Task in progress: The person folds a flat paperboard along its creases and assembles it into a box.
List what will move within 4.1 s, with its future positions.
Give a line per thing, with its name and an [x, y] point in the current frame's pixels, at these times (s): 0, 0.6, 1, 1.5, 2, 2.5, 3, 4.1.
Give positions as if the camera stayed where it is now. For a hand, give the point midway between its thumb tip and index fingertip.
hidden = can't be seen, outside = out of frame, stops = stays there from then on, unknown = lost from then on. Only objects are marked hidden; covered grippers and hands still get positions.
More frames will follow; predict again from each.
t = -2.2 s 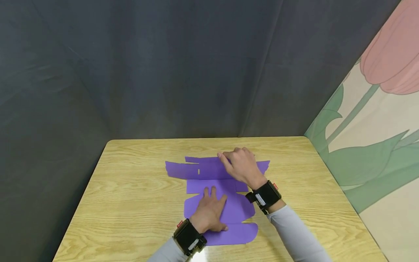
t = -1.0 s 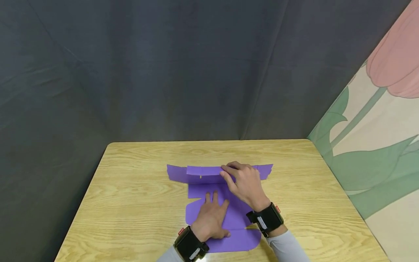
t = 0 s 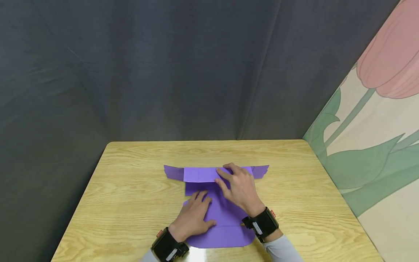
left hand: [218, 212] [193, 177] [198, 177] [199, 178] [201, 179] [202, 180] [203, 181] [200, 184]

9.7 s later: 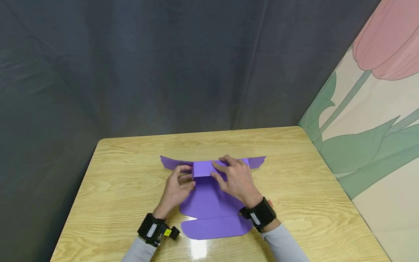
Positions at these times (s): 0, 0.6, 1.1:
left hand: [197, 176] [176, 163] [174, 166]

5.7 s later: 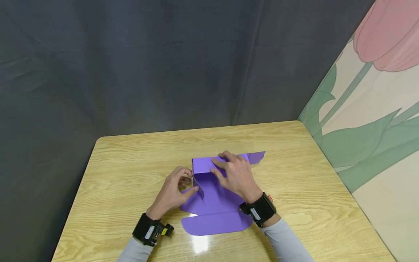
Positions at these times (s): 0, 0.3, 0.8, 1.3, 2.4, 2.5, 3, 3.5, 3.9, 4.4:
left hand: [200, 183] [199, 183] [201, 182] [201, 182] [203, 177] [204, 176] [202, 173] [201, 172] stops

